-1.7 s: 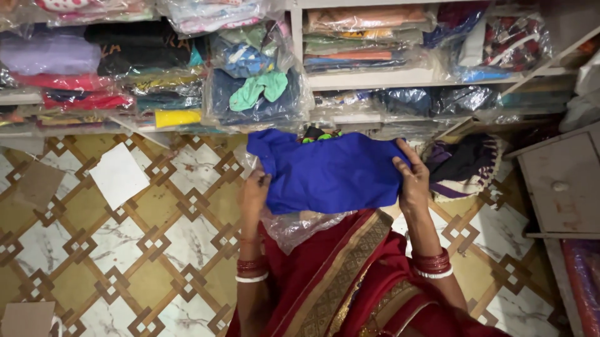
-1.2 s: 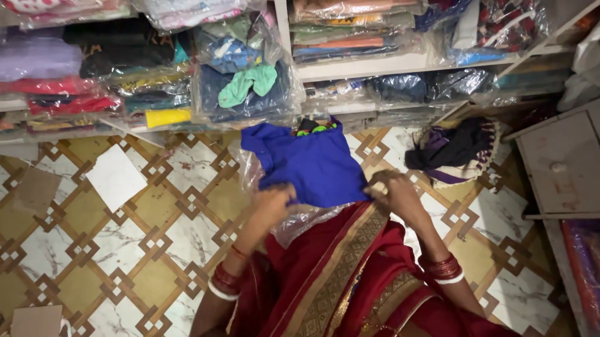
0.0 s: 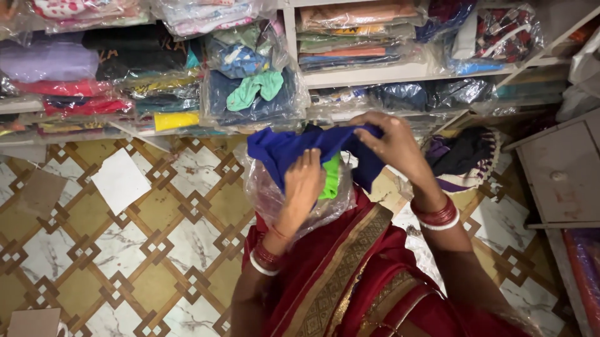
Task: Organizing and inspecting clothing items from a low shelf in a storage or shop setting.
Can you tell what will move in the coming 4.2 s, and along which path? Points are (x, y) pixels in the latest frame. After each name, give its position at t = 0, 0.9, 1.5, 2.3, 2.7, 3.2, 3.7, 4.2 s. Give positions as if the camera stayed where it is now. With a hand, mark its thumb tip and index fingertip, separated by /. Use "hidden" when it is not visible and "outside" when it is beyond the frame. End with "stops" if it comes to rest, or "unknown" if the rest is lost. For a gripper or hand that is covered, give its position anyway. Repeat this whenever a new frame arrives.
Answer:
royal blue blouse: (314, 148) (341, 132) (330, 130) (350, 132) (353, 127) (360, 128) (348, 117) (346, 130)
left hand: (322, 169)/(315, 154) (276, 126)/(270, 114) (286, 114)/(277, 106) (297, 114)/(289, 101) (290, 111)/(290, 96) (280, 108)/(282, 95) (267, 92)/(265, 82) (294, 115)/(289, 108)
right hand: (356, 133)/(352, 123) (394, 102)/(394, 98) (400, 110)/(394, 104) (430, 91)/(429, 91) (448, 78)/(447, 84) (455, 73)/(451, 76) (440, 76)/(439, 78) (439, 82)/(439, 83)

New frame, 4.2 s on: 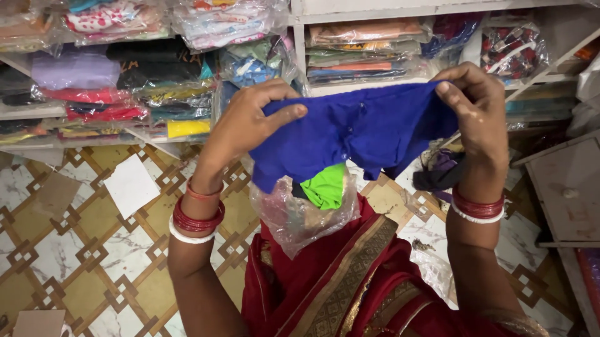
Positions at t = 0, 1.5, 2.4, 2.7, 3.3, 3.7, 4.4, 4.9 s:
royal blue blouse: (352, 129) (363, 169) (397, 130) (393, 131) (374, 136) (343, 161) (397, 162) (386, 148)
left hand: (304, 113)/(299, 108) (366, 116)/(366, 103) (364, 169)/(366, 138) (340, 163)/(355, 140) (316, 163)/(321, 148) (327, 157)/(322, 133) (323, 136)/(347, 116) (376, 186)/(379, 168)
right hand: (439, 85)/(439, 87) (379, 139)/(368, 108) (442, 54)/(447, 61) (456, 49)/(461, 51) (447, 108)/(457, 91) (407, 151)/(405, 140) (415, 158)/(409, 152) (404, 138)/(401, 137)

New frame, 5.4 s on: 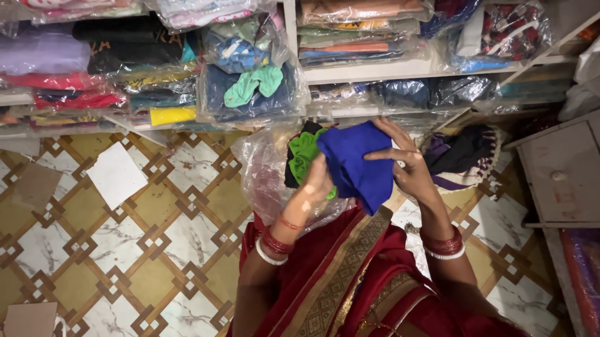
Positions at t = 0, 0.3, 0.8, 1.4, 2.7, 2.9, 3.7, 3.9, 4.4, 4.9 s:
royal blue blouse: (361, 161) (365, 166) (405, 147) (412, 144) (402, 143) (390, 140) (432, 118) (434, 118) (440, 118) (418, 133)
bunch of green and black garments: (306, 157) (306, 157) (317, 161) (318, 162) (358, 146) (356, 140) (379, 152) (379, 151) (381, 146) (373, 144)
left hand: (331, 142)/(349, 141) (335, 156)/(350, 151) (308, 156)/(299, 138) (307, 166)/(303, 156) (342, 168)/(340, 146) (356, 175)/(341, 143) (331, 164)/(341, 156) (329, 163)/(339, 152) (332, 159)/(333, 138) (348, 161)/(345, 141)
right hand: (385, 165)/(369, 160) (381, 172)/(394, 126) (402, 154)/(408, 141) (413, 150)/(422, 138) (394, 167)/(400, 148) (385, 185)/(398, 146) (420, 165)/(415, 151) (424, 164)/(419, 151) (429, 165)/(429, 152) (410, 173)/(428, 152)

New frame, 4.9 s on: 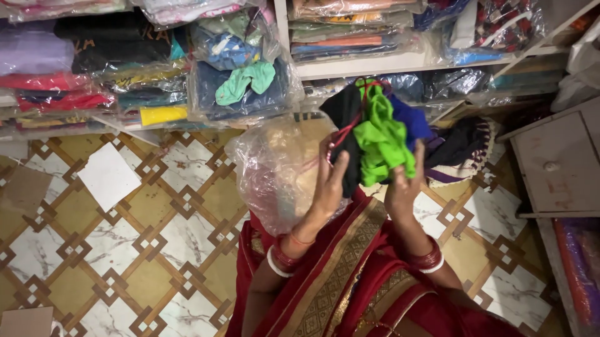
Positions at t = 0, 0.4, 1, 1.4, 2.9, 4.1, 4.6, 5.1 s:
royal blue blouse: (412, 124) (405, 125) hidden hidden (356, 128) (382, 122) (392, 122) (411, 122)
bunch of green and black garments: (367, 136) (369, 133) (392, 130) (388, 130) (393, 135) (417, 138) (428, 137) (448, 136)
clear plastic bag: (279, 173) (279, 173) (279, 173) (279, 173) (279, 173) (290, 183) (292, 185) (310, 145)
left hand: (343, 154)/(339, 134) (351, 158)/(350, 135) (354, 175)/(344, 143) (339, 172)/(339, 165) (395, 217)/(402, 199) (257, 149)/(247, 132) (241, 150)/(240, 144) (263, 128)/(268, 122)
right hand: (405, 165)/(423, 143) (359, 187)/(401, 138) (418, 156)/(401, 140) (425, 154)/(407, 139) (413, 168)/(404, 163) (406, 162)/(417, 146) (419, 159)/(426, 146) (440, 160)/(445, 147)

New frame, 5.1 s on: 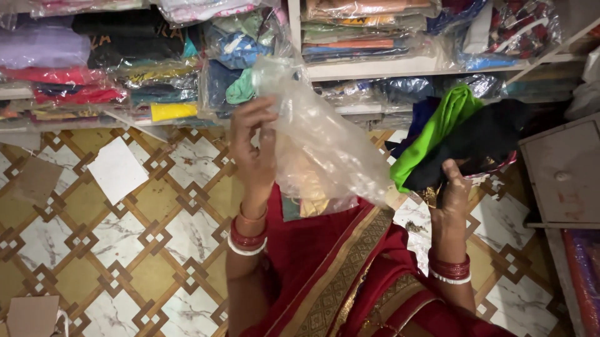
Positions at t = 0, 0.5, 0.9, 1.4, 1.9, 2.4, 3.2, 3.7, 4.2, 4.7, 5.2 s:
royal blue blouse: (417, 124) (427, 123) (426, 124) (427, 121) (417, 128) (401, 154) (390, 144) (381, 136) (406, 119) (381, 119) (359, 124)
bunch of green and black garments: (455, 139) (467, 139) (465, 139) (463, 141) (454, 146) (394, 185) (384, 162) (413, 141) (438, 134) (428, 126) (395, 132)
clear plastic bag: (319, 140) (324, 147) (318, 155) (306, 157) (309, 152) (318, 110) (353, 152) (424, 154) (437, 154) (429, 166) (400, 164)
left hand: (272, 124)/(276, 118) (285, 99)/(279, 78) (323, 187)/(327, 170) (327, 205)/(356, 189) (335, 172)/(342, 164) (357, 149)/(364, 135) (413, 206)/(438, 213) (424, 261)/(446, 248) (383, 197)/(380, 186) (409, 262)/(413, 252) (357, 183)/(394, 190)
right hand: (445, 162)/(451, 150) (453, 163)/(462, 148) (454, 163)/(461, 152) (451, 162)/(463, 146) (444, 167)/(448, 157) (398, 199)/(409, 167) (387, 172)/(399, 147) (409, 152)/(457, 126) (402, 154)/(439, 124) (391, 227)/(406, 199) (349, 223)/(353, 195)

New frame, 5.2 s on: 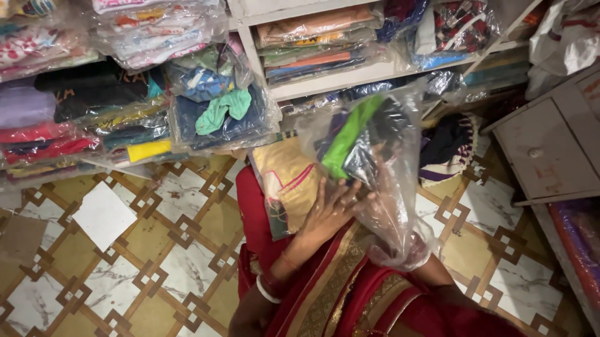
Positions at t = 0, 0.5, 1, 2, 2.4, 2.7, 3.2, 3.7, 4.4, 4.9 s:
royal blue blouse: (332, 136) (312, 153) (289, 173) (329, 211) (323, 228) (326, 226) (339, 234) (349, 206) (336, 223) (332, 231)
bunch of green and black garments: (366, 139) (314, 149) (283, 181) (328, 192) hidden hidden hidden (336, 184) (329, 202) (324, 202)
clear plastic bag: (375, 168) (348, 177) (299, 173) (347, 181) (351, 185) (341, 183) (345, 203) (363, 185) (350, 194) (329, 213)
left hand: (338, 193)/(370, 195) (341, 191)/(340, 205) (243, 186)/(244, 187) (283, 211)/(277, 184) (321, 208)/(311, 195) (307, 196)/(310, 196) (314, 206)/(320, 212) (311, 207)/(298, 182) (326, 220)/(322, 200) (306, 218)/(321, 202)
right hand: (337, 233)/(338, 205) (355, 199)/(343, 177) (397, 195)/(374, 187) (368, 183)/(360, 175) (361, 192)/(361, 179) (356, 195)/(370, 152) (332, 227)/(331, 185) (378, 176)/(377, 165) (395, 166)/(376, 162) (341, 194)/(353, 174)

